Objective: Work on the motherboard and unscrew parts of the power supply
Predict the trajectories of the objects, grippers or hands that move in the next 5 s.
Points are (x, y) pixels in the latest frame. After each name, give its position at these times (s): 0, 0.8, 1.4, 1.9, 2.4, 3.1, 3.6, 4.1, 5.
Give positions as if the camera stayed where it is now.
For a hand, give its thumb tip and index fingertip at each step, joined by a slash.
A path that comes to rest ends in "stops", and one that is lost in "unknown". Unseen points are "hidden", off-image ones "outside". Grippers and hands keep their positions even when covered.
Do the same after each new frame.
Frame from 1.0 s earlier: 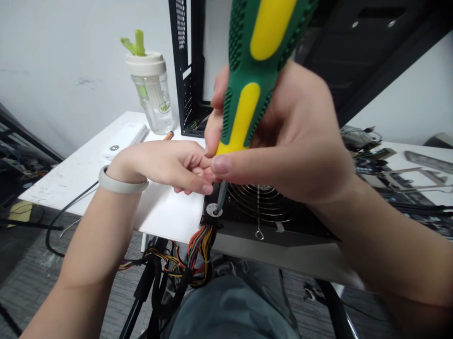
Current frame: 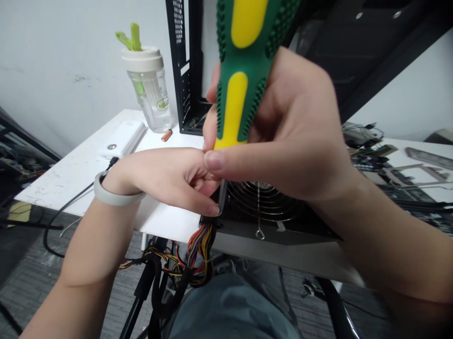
green and yellow screwdriver: (236, 99) (240, 92) hidden (267, 86) hidden hidden hidden (228, 97) (223, 118)
right hand: (197, 154)/(216, 89) (192, 144)/(221, 83) unknown

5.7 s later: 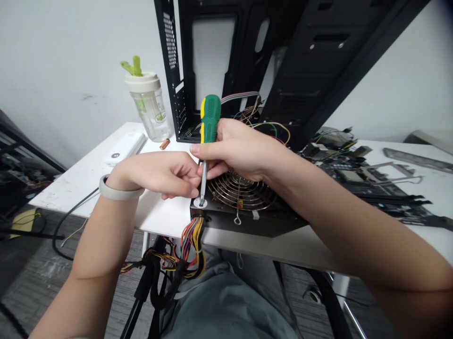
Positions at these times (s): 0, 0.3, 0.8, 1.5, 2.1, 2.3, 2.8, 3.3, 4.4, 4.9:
green and yellow screwdriver: (208, 139) (210, 137) (206, 121) (215, 119) (223, 116) (225, 116) (217, 119) (211, 115) (201, 111) (219, 113)
left hand: (196, 197)/(176, 194) (197, 199)/(178, 195) (202, 207)/(187, 200) (199, 206)/(180, 199) (206, 209)/(185, 200) (203, 208)/(174, 200) (205, 209)/(179, 203) (208, 208)/(185, 200) (225, 207)/(205, 205) unknown
right hand: (178, 160)/(190, 151) (171, 155)/(193, 143) (177, 156)/(188, 123) (192, 156)/(192, 112) (192, 159)/(205, 107) (194, 159)/(207, 107) (183, 168)/(202, 115) (171, 163)/(207, 136) (201, 160)/(187, 122) (188, 168)/(196, 131)

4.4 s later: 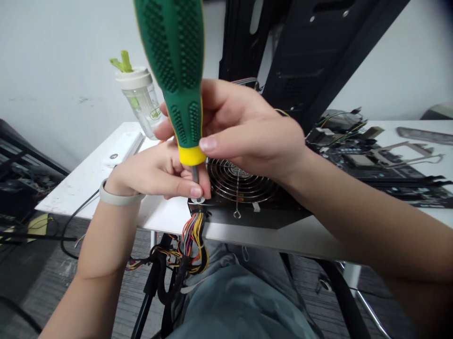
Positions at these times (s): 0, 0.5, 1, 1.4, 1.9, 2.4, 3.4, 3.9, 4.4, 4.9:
green and yellow screwdriver: (183, 99) (203, 99) (193, 101) (195, 101) (200, 100) (186, 101) (194, 105) (182, 108) (187, 106) (191, 103)
right hand: (188, 153)/(171, 113) (175, 163)/(182, 122) (194, 156)/(169, 111) (193, 153)/(162, 107) (179, 160)/(178, 129) (175, 181)/(171, 120) (170, 178)/(163, 133) (200, 167)/(157, 111) (184, 176)/(164, 133) (171, 182)/(185, 152)

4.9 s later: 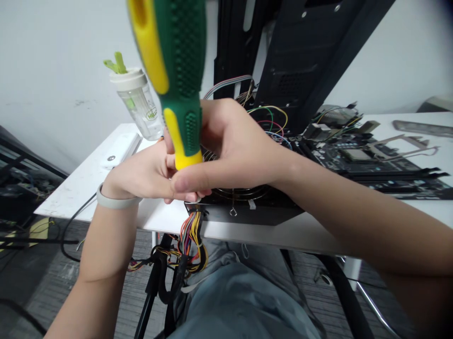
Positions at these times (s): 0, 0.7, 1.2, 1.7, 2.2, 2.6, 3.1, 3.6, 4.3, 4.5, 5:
green and yellow screwdriver: (180, 104) (166, 110) (179, 105) (179, 108) (182, 106) (192, 104) (194, 104) (197, 105) (188, 105) (183, 106) (191, 106)
left hand: (201, 202)/(199, 198) (199, 205)/(197, 194) (200, 202)/(198, 200) (197, 199)/(200, 192) (202, 201)/(196, 187) (204, 200)/(200, 193) (201, 202)/(204, 203) (207, 198)/(206, 187) (206, 194)/(187, 189) (205, 190)/(191, 190) (202, 195)/(197, 194)
right hand: (163, 182)/(178, 152) (177, 179)/(152, 149) (166, 183)/(174, 152) (172, 168)/(167, 144) (176, 166)/(153, 128) (179, 172)/(179, 137) unknown

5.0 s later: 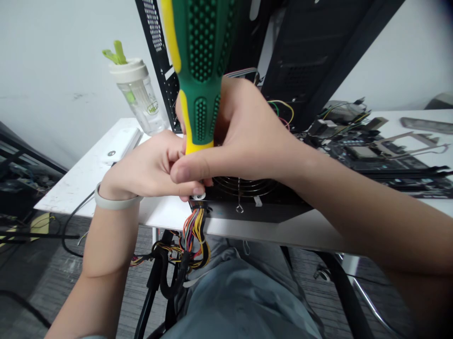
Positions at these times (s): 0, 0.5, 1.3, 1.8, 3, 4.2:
green and yellow screwdriver: (200, 94) (189, 100) (187, 106) (197, 98) (195, 98) (201, 96)
left hand: (207, 191)/(202, 190) (208, 194)/(202, 182) (215, 200)/(199, 192) (206, 194)/(209, 194) (212, 195)/(202, 186) (208, 190)/(214, 188)
right hand: (159, 173)/(194, 137) (178, 157)/(178, 138) (182, 173)/(200, 140) (165, 170)/(195, 141) (166, 174)/(200, 136) (193, 174)/(163, 129)

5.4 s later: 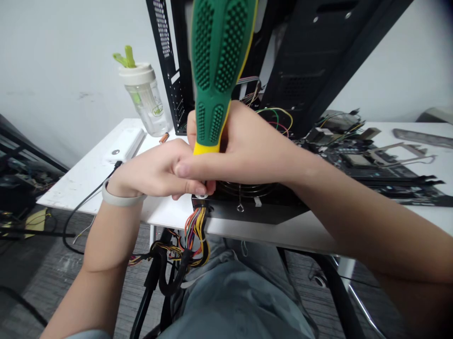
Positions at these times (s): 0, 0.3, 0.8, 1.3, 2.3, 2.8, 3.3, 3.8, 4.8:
green and yellow screwdriver: (213, 96) (209, 104) (206, 103) (202, 99) (212, 100) (196, 102) (187, 103) (154, 124) outside
right hand: (174, 170)/(200, 154) (207, 171)/(177, 138) (188, 180)/(188, 149) (183, 166)/(193, 147) (188, 175)/(201, 147) (180, 173)/(190, 150) (175, 166)/(193, 144) (257, 133)/(235, 104) outside

